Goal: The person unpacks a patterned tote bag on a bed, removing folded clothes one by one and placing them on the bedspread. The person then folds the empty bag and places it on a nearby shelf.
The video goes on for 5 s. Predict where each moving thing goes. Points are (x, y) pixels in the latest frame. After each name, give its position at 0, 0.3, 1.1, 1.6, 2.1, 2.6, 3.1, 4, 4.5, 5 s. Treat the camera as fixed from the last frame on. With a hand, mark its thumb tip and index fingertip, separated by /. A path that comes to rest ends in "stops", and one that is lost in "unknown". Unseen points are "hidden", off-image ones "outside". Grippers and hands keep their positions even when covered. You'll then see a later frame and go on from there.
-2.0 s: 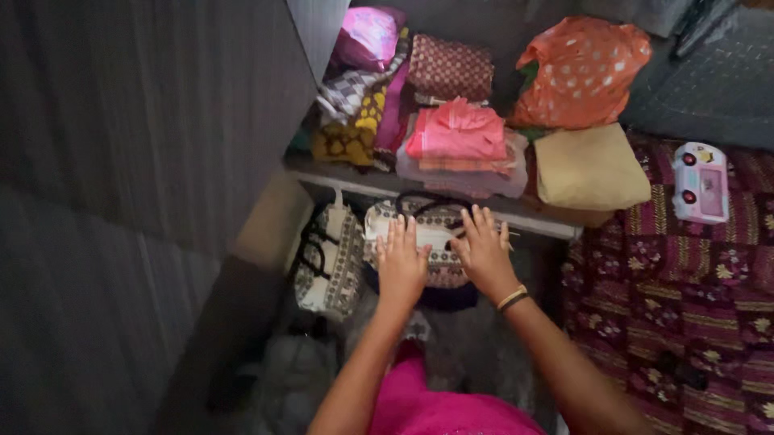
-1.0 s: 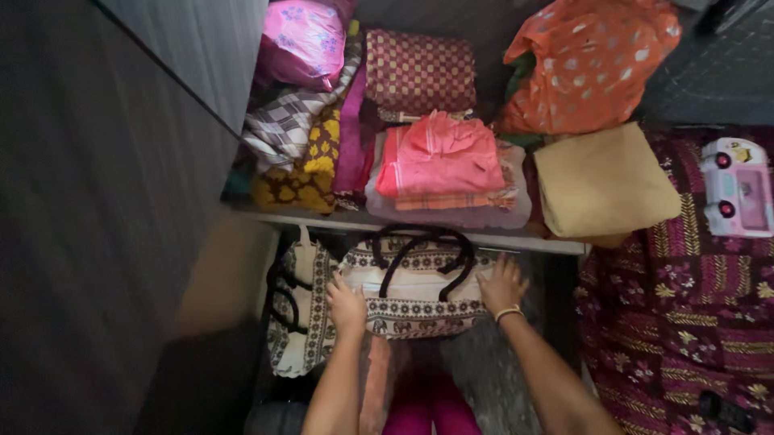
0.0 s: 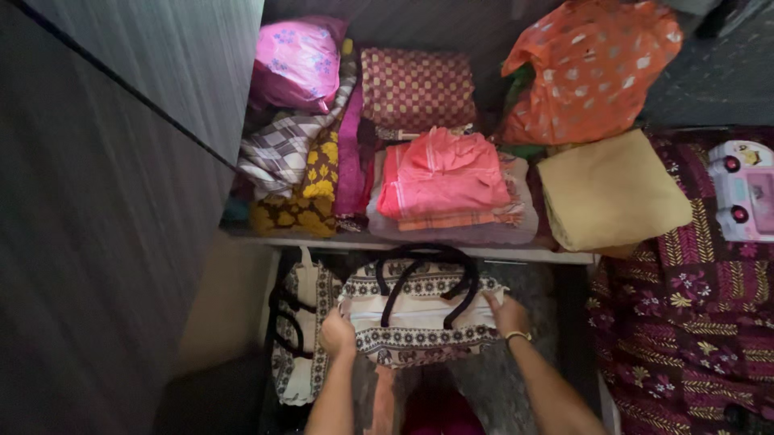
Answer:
cream elephant-print tote bag with black handles: (421, 312) (422, 322) (497, 385) outside outside outside outside outside outside outside
left hand: (348, 313)/(340, 314) (345, 322)/(338, 322) (384, 342)/(373, 344) (558, 359)/(527, 346) outside outside outside outside outside outside
right hand: (483, 290)/(495, 306) (490, 301)/(498, 313) (617, 373)/(616, 384) outside outside outside outside outside outside outside

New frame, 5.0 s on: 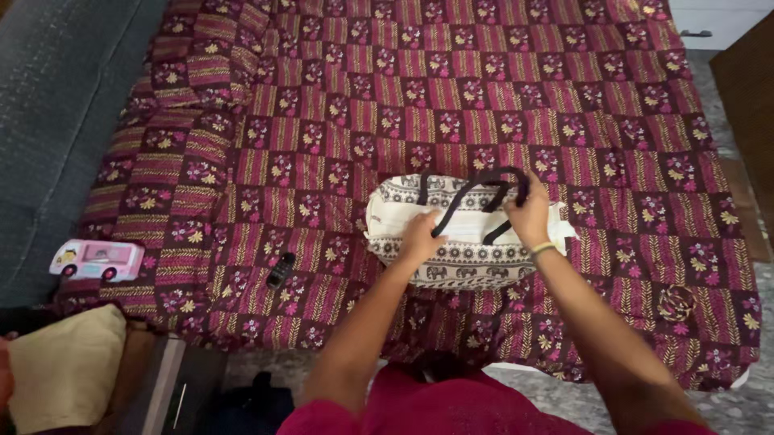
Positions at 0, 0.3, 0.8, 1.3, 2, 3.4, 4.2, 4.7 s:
left hand: (446, 239)/(440, 211) (428, 264)/(441, 269) (399, 250)/(420, 233) (376, 225)/(373, 198) (372, 226)/(378, 201) (361, 227)/(363, 201) (362, 230)/(362, 202) (368, 221)/(360, 199)
right hand: (510, 206)/(527, 171) (500, 261)/(476, 252) (470, 309)/(469, 308) (387, 223)/(387, 213) (383, 222)/(386, 218) (415, 220)/(420, 221) (438, 220)/(441, 222) (430, 221)/(435, 222)

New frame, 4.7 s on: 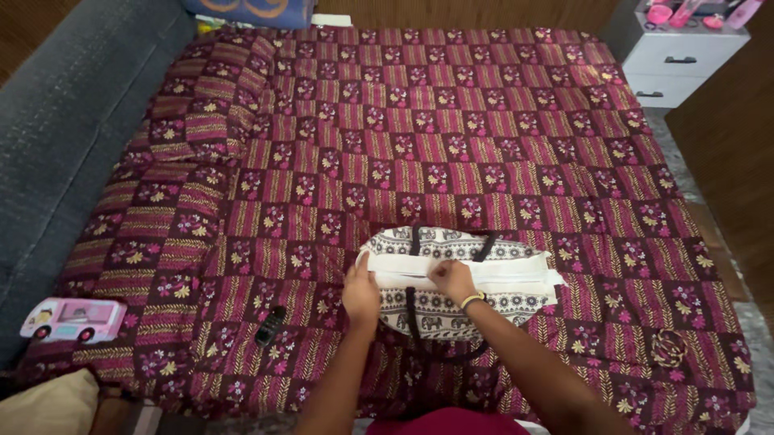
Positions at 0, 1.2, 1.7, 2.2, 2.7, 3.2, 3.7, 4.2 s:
left hand: (371, 275)/(364, 253) (364, 273)/(364, 257) (361, 266)/(361, 250) (364, 251)/(373, 229) (454, 250)/(449, 228) (440, 218)/(446, 210) (455, 300)/(443, 295) (442, 330)/(432, 328)
right hand: (430, 275)/(435, 275) (530, 283)/(536, 281) (576, 271)/(583, 267) (539, 250)/(547, 235) (457, 259)/(458, 248) (472, 267)/(462, 245) (478, 233)/(467, 220) (461, 256)/(450, 249)

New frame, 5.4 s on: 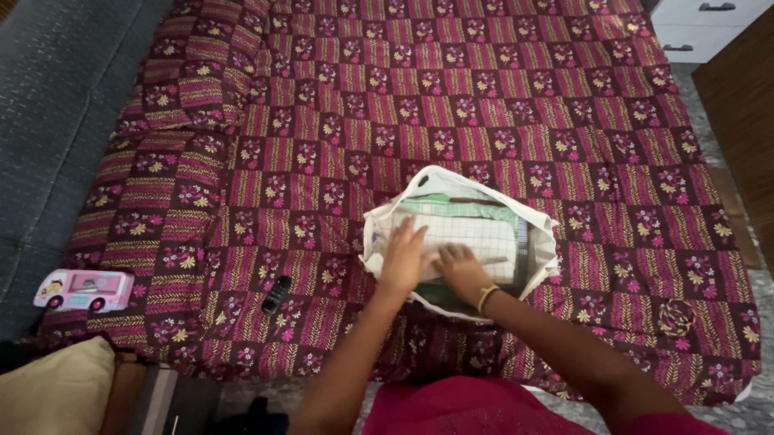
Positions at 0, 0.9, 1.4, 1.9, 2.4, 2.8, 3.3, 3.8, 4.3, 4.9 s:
white checked cloth: (457, 244) (484, 237) (609, 215) (692, 243) (649, 250) (639, 240) (577, 267) stops
left hand: (435, 255)/(425, 226) (437, 237)/(447, 222) (516, 210)/(530, 195) (580, 217)/(593, 205) (524, 257)/(532, 248) (490, 277)/(494, 268) (470, 283)/(477, 274) (464, 277)/(462, 271) (443, 271)/(429, 251) (433, 273)/(421, 254)
right hand: (447, 270)/(436, 257) (500, 245)/(481, 220) (600, 227)/(586, 197) (667, 258)/(676, 241) (666, 262)/(676, 249) (662, 244)/(673, 237) (526, 290)/(541, 286) (566, 245)/(572, 231) (472, 271)/(458, 253) (446, 275)/(431, 253)

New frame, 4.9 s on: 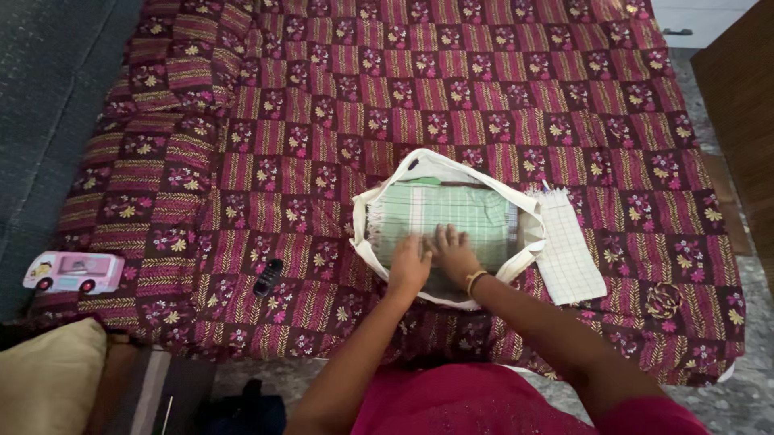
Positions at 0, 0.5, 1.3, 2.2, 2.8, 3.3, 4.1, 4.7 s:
mint green plaid fringed towel: (440, 225) (441, 220) (450, 210) (581, 220) (677, 249) (639, 243) (576, 244) (579, 252)
left hand: (429, 252)/(417, 234) (443, 243)/(449, 253) (440, 208)/(450, 193) (537, 223)/(553, 208) (633, 232)/(635, 216) (609, 218)/(596, 199) (581, 302)/(573, 290) (568, 287)/(574, 281)
right hand: (440, 255)/(426, 234) (445, 238)/(430, 225) (535, 209)/(505, 198) (649, 264)/(612, 241) (722, 300)/(721, 279) (675, 275)/(671, 266) (593, 283)/(595, 276) (609, 249)/(607, 240)

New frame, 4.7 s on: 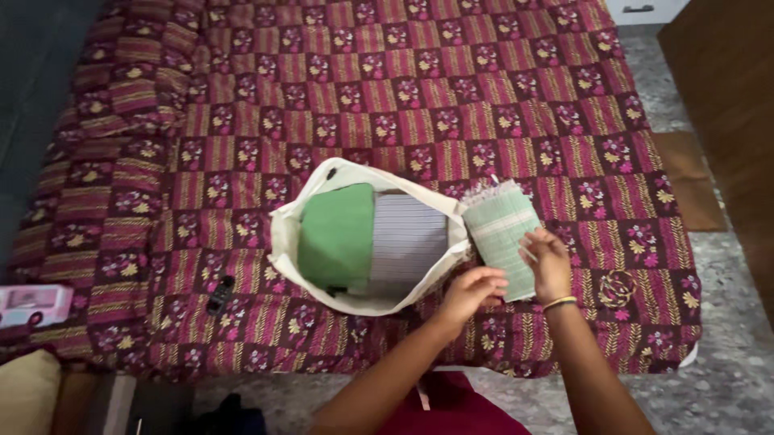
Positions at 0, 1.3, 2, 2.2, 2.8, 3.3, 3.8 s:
blue-grey checked folded cloth: (409, 238) (409, 238) (406, 227) (405, 233) (362, 235) (386, 238) (412, 247)
left hand: (492, 283)/(500, 276) (386, 247)/(389, 247) (387, 228)/(398, 237) (400, 235)/(403, 234) (347, 242)/(351, 224) (355, 244)/(363, 227) (380, 241)/(382, 223)
right hand: (537, 240)/(537, 230) (405, 263)/(390, 234) (409, 259)/(395, 229) (409, 273)/(400, 242) (415, 220)/(408, 216) (433, 224)/(400, 228) (454, 222)/(416, 221)

